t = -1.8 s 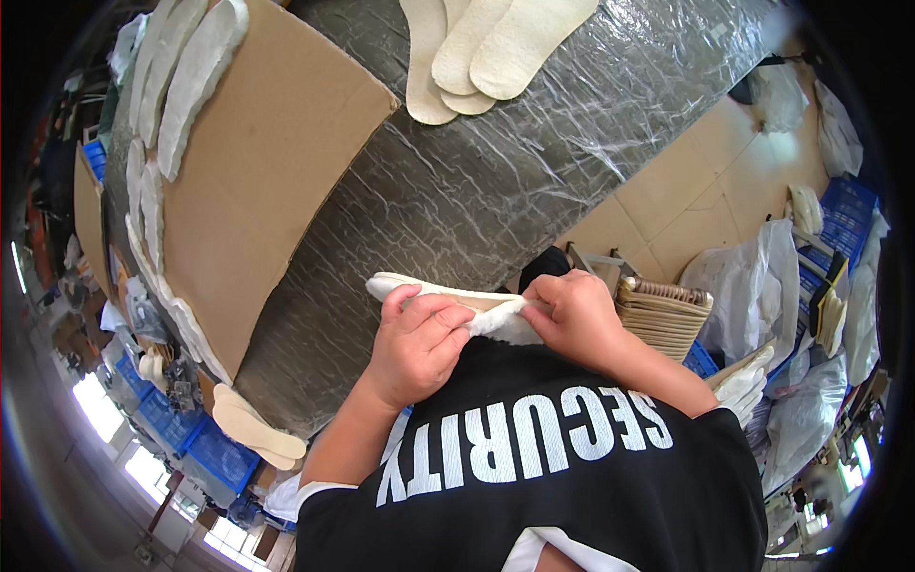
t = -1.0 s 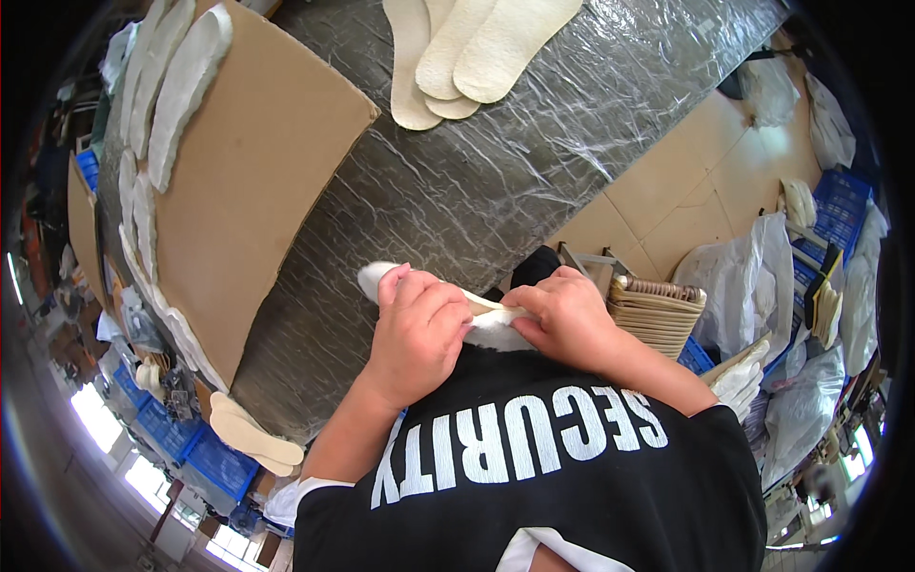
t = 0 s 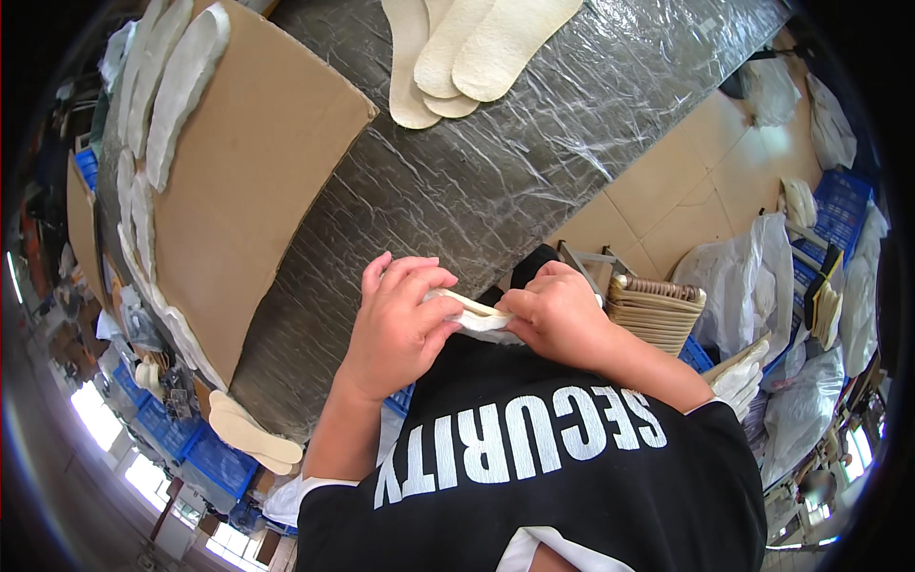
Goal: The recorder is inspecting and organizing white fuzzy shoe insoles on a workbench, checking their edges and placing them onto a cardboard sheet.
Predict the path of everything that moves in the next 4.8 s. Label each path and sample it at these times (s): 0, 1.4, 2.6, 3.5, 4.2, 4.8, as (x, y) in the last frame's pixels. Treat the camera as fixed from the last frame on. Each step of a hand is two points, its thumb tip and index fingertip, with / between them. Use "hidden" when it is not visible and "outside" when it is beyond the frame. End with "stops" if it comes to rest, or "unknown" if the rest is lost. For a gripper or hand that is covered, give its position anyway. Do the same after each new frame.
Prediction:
white fuzzy insole with cream backing: (486, 316) (491, 309) (493, 322) (505, 322) (515, 315) (495, 280)
left hand: (450, 328)/(449, 312) (451, 323)/(451, 312) (461, 318)/(445, 320) (478, 334)/(461, 338) (483, 339)/(478, 321) (454, 291)/(457, 283)
right hand: (506, 329)/(508, 314) (502, 316)/(505, 305) (498, 328)/(492, 310) (497, 349)/(497, 315) (516, 336)/(511, 315) (503, 304)/(498, 289)

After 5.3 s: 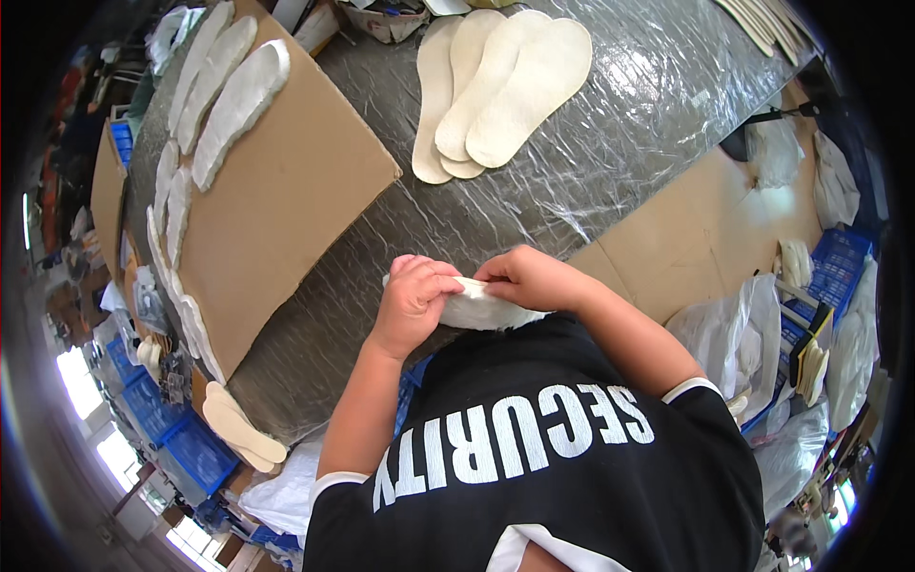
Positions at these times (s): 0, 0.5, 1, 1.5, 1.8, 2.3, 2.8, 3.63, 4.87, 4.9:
left hand: (445, 295)/(456, 291) (459, 284)/(466, 274) (461, 295)/(468, 291) (462, 295)/(459, 292) (459, 300)/(454, 299) (464, 314)/(460, 299) (456, 316)/(456, 309) (458, 320)/(461, 319) (449, 322)/(444, 304) (449, 324)/(446, 306)
right hand: (488, 291)/(480, 285) (483, 276)/(476, 274) (479, 276)/(479, 279) (476, 289)/(476, 291) (480, 325)/(472, 301) (470, 298)/(478, 305) (465, 297)/(473, 300) (469, 304)/(471, 302) (491, 322)/(474, 307) (490, 322)/(473, 307)

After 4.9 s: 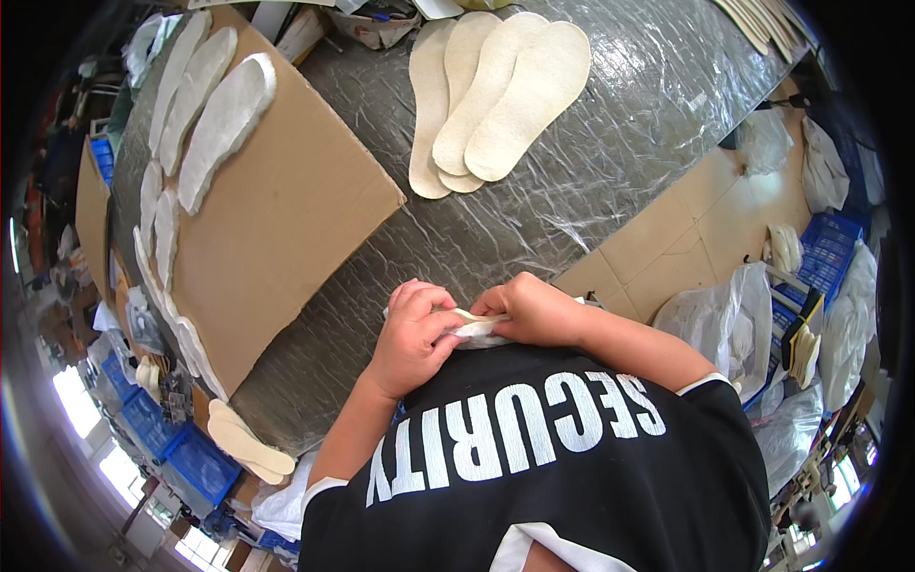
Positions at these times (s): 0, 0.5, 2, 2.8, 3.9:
left hand: (455, 337)/(452, 322) (459, 334)/(455, 331) (443, 340)/(430, 323) (457, 345)/(456, 333) (453, 341)/(447, 336)
right hand: (495, 333)/(476, 318) (490, 342)/(474, 324) (489, 334)/(483, 324) (480, 347)/(483, 331) (486, 343)/(483, 326)

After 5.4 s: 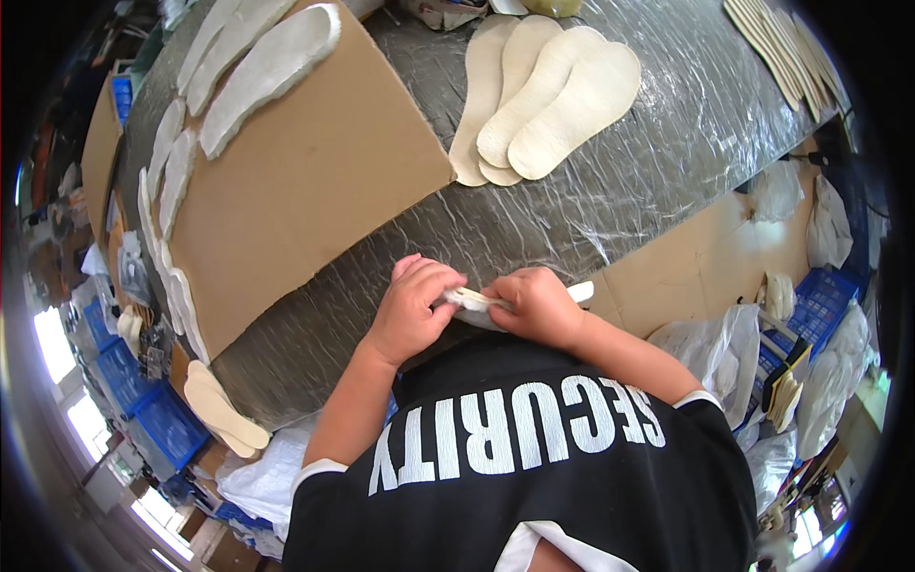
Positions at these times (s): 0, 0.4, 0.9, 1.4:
white fuzzy insole with cream backing: (497, 306) (489, 287) (496, 239) (497, 220)
left hand: (448, 304)/(458, 295) (453, 287)/(470, 282) (516, 277)/(496, 285) (520, 261)/(518, 259)
right hand: (491, 321)/(487, 301) (515, 349)/(490, 260) (506, 312)/(510, 229) (509, 298)/(510, 212)

